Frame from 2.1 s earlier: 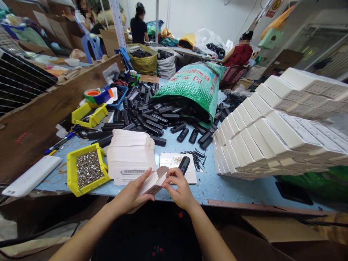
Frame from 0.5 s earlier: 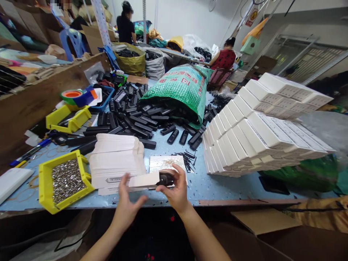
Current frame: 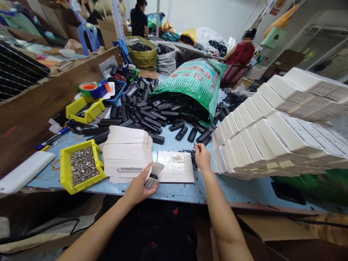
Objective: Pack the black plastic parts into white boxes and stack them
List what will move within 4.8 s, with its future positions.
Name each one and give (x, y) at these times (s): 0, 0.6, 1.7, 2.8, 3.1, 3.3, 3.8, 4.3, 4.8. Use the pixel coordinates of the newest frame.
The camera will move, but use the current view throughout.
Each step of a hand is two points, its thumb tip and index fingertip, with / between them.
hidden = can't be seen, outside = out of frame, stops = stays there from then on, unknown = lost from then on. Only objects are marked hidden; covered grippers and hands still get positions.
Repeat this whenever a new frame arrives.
white cardboard box: (153, 176) (155, 178) (310, 126) (313, 128) stops
black plastic case: (181, 133) (181, 133) (181, 133) (174, 167) (175, 170) (182, 175) (181, 165) stops
white cardboard box: hidden hidden hidden hidden hidden (129, 171) (129, 169) (141, 186) (143, 193)
right hand: (194, 148)/(192, 146) (158, 175)/(154, 167) (287, 127)/(295, 117) (179, 159)/(179, 159) (179, 161)/(180, 161) (173, 168)/(176, 168) (179, 161)/(184, 155) (149, 192)/(150, 193) (154, 183)/(147, 174)

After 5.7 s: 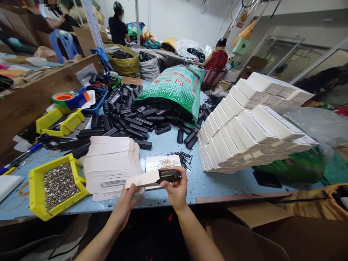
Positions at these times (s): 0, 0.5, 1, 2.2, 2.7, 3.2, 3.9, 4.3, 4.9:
black plastic case: (167, 175) (143, 186) hidden hidden hidden hidden hidden hidden hidden
white cardboard box: (142, 180) (141, 186) (143, 185) (140, 188) (289, 121) (281, 123) stops
black plastic case: (180, 136) (180, 136) (180, 136) (180, 136) (180, 136) (179, 133) (163, 170) (164, 172) (164, 175)
left hand: (138, 185)/(136, 176) (145, 194)/(140, 179) (145, 187)/(140, 166) (143, 186)/(131, 166) unknown

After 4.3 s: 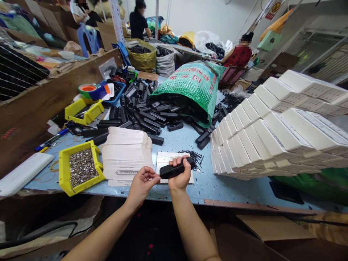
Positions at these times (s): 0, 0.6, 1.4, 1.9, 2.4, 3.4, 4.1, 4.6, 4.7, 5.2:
black plastic case: (176, 168) (176, 171) (176, 171) (186, 168) (178, 167) (173, 167) (173, 167) (170, 177) (161, 176) (147, 179)
white cardboard box: hidden hidden (129, 172) (130, 171) (129, 174) (138, 194) (142, 195) (125, 175) (134, 177) (146, 178)
left hand: (160, 177)/(153, 174) (159, 182)/(159, 178) (130, 184)/(134, 173) (129, 179)/(131, 173) (129, 179)/(134, 170) (139, 212)/(142, 176) (154, 196)/(148, 164) (115, 171)/(121, 164) (130, 173)/(137, 169) (149, 184)/(145, 168)
right hand: (184, 159)/(184, 160) (183, 160)/(183, 161) (176, 166)/(180, 165) (184, 163)/(186, 163) (177, 159)/(179, 159) (144, 198)/(145, 196) (152, 187)/(144, 176) (166, 176)/(172, 166) (155, 185)/(169, 170) (201, 158)/(201, 158)

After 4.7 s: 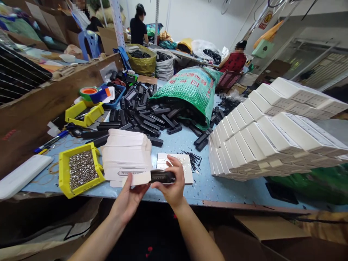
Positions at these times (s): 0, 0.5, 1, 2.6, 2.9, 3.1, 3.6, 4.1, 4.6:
black plastic case: (162, 176) (147, 180) hidden hidden hidden hidden hidden hidden hidden
white cardboard box: (134, 178) (146, 179) (152, 179) (326, 135) stops
black plastic case: (202, 144) (202, 144) (202, 144) (202, 144) (195, 147) (195, 147) (181, 172) (176, 175) (185, 166)
small black pin: hidden (200, 161) (166, 167) hidden hidden hidden hidden hidden hidden
small metal pin: hidden hidden hidden hidden hidden (137, 171) (161, 178) (160, 182) hidden
left hand: (131, 174)/(137, 170) (149, 185)/(145, 169) (153, 188)/(149, 165) unknown
right hand: (156, 185)/(169, 171) (200, 160)/(200, 160) (170, 168)/(170, 162) (260, 131)/(251, 129) (197, 143)/(196, 146) (195, 149)/(196, 146) (185, 165)/(186, 165) (180, 166)/(182, 166) (183, 161)/(186, 161)

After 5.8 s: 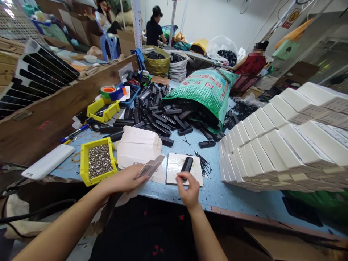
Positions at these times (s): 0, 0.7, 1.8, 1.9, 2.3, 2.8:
black plastic case: (186, 167) (186, 167) (178, 168) (174, 168) (154, 173) hidden
white cardboard box: (141, 178) (146, 198) (149, 168) (155, 168) (153, 173) (154, 173)
small black pin: hidden hidden (186, 138) (186, 138) (186, 138) (159, 169)
left hand: (147, 178)/(151, 176) (155, 198)/(160, 180) (143, 164)/(150, 163) (150, 167)/(154, 166) (156, 180)/(151, 164) (156, 180)/(154, 163)
right hand: (176, 176)/(175, 169) (166, 176)/(159, 170) (177, 175)/(188, 164) (166, 177)/(179, 164) (183, 141)/(181, 141) (159, 170)/(158, 169)

